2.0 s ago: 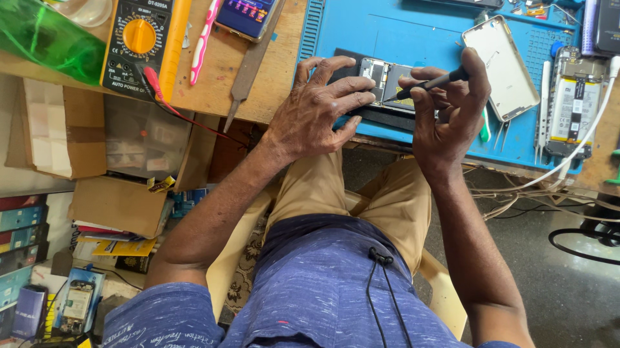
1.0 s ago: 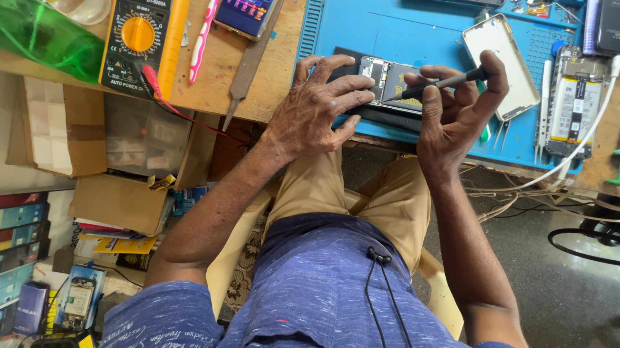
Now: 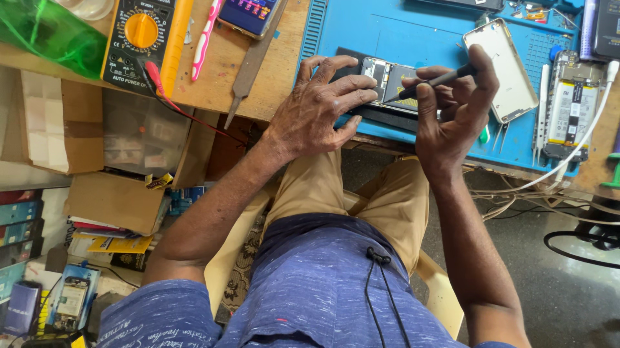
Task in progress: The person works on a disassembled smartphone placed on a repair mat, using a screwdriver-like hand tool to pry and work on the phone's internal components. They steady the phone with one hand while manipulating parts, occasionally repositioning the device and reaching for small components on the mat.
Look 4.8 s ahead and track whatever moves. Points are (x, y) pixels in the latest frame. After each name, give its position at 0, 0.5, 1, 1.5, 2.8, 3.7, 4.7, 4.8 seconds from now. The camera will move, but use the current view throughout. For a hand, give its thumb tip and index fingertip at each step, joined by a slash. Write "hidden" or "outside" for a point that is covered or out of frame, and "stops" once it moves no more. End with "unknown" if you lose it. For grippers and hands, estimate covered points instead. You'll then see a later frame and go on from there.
black and silver precision screwdriver: (433, 83) (445, 80) (442, 81) (442, 85) (444, 95) (438, 92) (409, 79) (406, 69)
left hand: (358, 122)/(373, 95) (377, 112)/(379, 93) (380, 116)/(375, 107) (380, 119)/(373, 108) (381, 120)/(374, 105) (373, 118)/(374, 103) (365, 109)/(377, 62) (365, 110)/(376, 63)
right hand: (422, 85)/(472, 58) (441, 77)/(498, 50) (438, 79)/(496, 52) (436, 87)/(495, 64) (432, 99)/(496, 80) (428, 93)/(483, 69) (383, 84)/(410, 44) (385, 85)/(412, 45)

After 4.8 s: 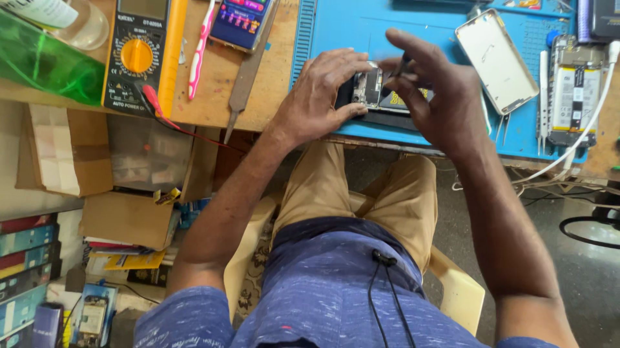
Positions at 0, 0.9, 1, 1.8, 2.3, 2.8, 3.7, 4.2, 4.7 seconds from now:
black and silver precision screwdriver: (399, 70) (400, 80) (411, 83) (401, 82) (596, 71) (585, 94) (567, 87) (557, 81) (564, 87)
opened smartphone with exposed battery: (391, 91) (393, 88) (393, 89) (392, 89) (402, 88) (402, 89) (411, 89) stops
left hand: (363, 112)/(370, 66) (363, 109)/(365, 55) (364, 111)/(364, 55) (363, 111)/(363, 58) (363, 110)/(370, 81) (361, 115)/(370, 73) (388, 131)/(383, 69) (388, 132)/(380, 69) (394, 133)/(397, 88)
right hand: (380, 87)/(404, 46) (387, 97)/(387, 57) (384, 81)/(412, 38) (386, 97)/(387, 53) (588, 75)/outside (576, 93)/outside (558, 83)/outside (548, 78)/outside (554, 82)/outside

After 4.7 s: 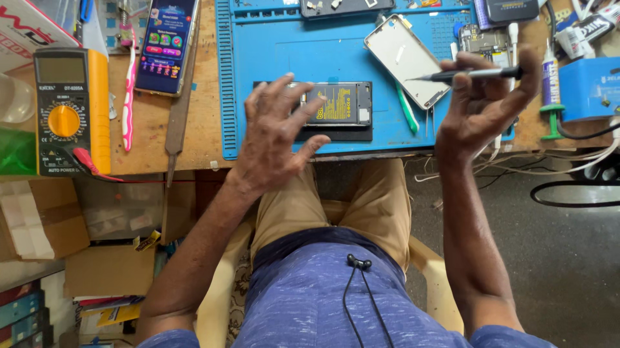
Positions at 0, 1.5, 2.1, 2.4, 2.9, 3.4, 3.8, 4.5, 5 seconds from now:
black and silver precision screwdriver: (467, 75) (393, 91) (380, 81) (386, 79) (374, 79) (370, 79) (375, 79) (430, 87) (423, 95)
left hand: (330, 145)/(323, 102) (349, 150)/(345, 107) (350, 150)/(347, 105) (350, 149)/(346, 105) (350, 149)/(346, 105) (349, 148)/(346, 105) (350, 149)/(346, 106) (350, 150)/(345, 105) (348, 142)/(340, 99)
right hand: (459, 72)/(524, 58) (382, 88)/(414, 55) (363, 78)/(390, 40) (366, 82)/(394, 37) (357, 91)/(375, 49) (361, 94)/(369, 58) (355, 91)/(379, 46) (419, 82)/(479, 56) (413, 93)/(468, 69)

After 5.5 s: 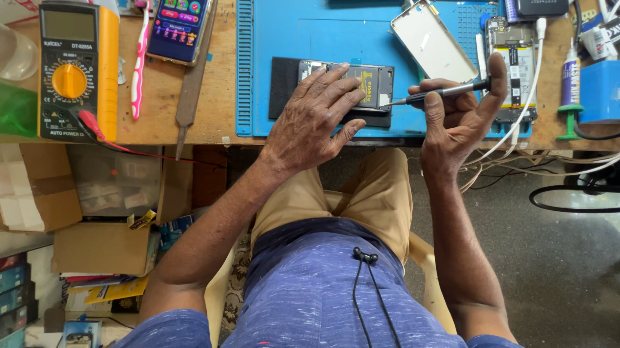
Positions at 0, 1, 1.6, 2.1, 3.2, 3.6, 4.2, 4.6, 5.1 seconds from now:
black and silver precision screwdriver: (442, 94) (429, 94) (403, 88) (408, 86) (403, 89) (429, 82) (499, 77) (501, 77) (509, 73)
left hand: (365, 126)/(361, 90) (365, 127)/(364, 99) (361, 124)/(362, 97) (361, 122)/(363, 97) (359, 121)/(362, 98) (351, 115)/(361, 95) stops
right hand: (431, 92)/(497, 66) (414, 95)/(459, 67) (392, 100)/(401, 64) (383, 96)/(406, 61) (388, 104)/(399, 66) (411, 86)/(451, 45) (491, 73)/(563, 59) (492, 76)/(564, 59) (500, 67)/(576, 52)

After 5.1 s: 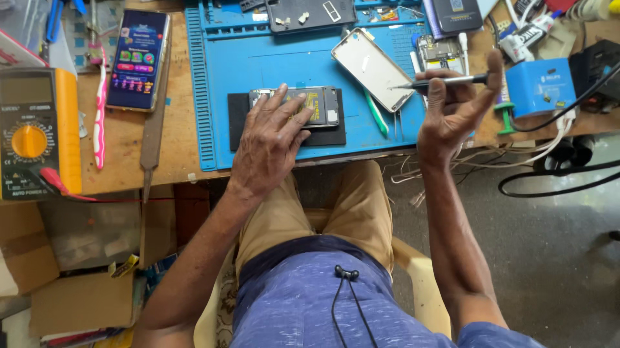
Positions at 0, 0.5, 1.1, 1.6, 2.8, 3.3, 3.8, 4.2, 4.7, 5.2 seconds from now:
black and silver precision screwdriver: (442, 82) (387, 114) (388, 111) (388, 111) (360, 104) (352, 104) (357, 99) (352, 105) (355, 106) (427, 75)
right hand: (433, 78)/(491, 60) (383, 111)/(430, 89) (384, 111)/(432, 89) (385, 111)/(433, 88) (347, 105)/(368, 74) (339, 112)/(346, 76) (349, 117)/(359, 85) (344, 114)/(356, 81) (343, 116)/(353, 84) (412, 75)/(460, 51)

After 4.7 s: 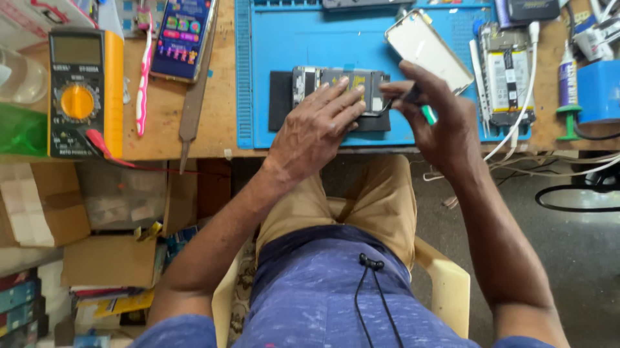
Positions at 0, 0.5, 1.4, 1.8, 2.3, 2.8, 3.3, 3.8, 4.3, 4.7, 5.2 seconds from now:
black and silver precision screwdriver: (407, 96) (492, 67) (511, 73) (508, 70) (502, 72) (505, 73) (485, 62) (480, 45) (435, 51) (357, 41) (348, 59)
left hand: (353, 124)/(362, 104) (351, 125)/(362, 102) (352, 124)/(358, 95) (348, 111)/(351, 83) (428, 55)/(432, 37) (376, 12)/(370, 16) (374, 71)/(375, 55) (374, 42)/(371, 41) (337, 21)/(356, 3) (318, 119)/(307, 59) (319, 121)/(306, 62)
right hand: (390, 105)/(409, 70) (474, 67)/(539, 43) (507, 70)/(580, 55) (503, 66)/(577, 55) (504, 63)/(576, 57) (506, 68)/(574, 64) (481, 63)/(557, 43) (475, 41)/(554, 20) (426, 54)/(492, 22) (342, 47)/(376, 5) (341, 58)/(367, 22)

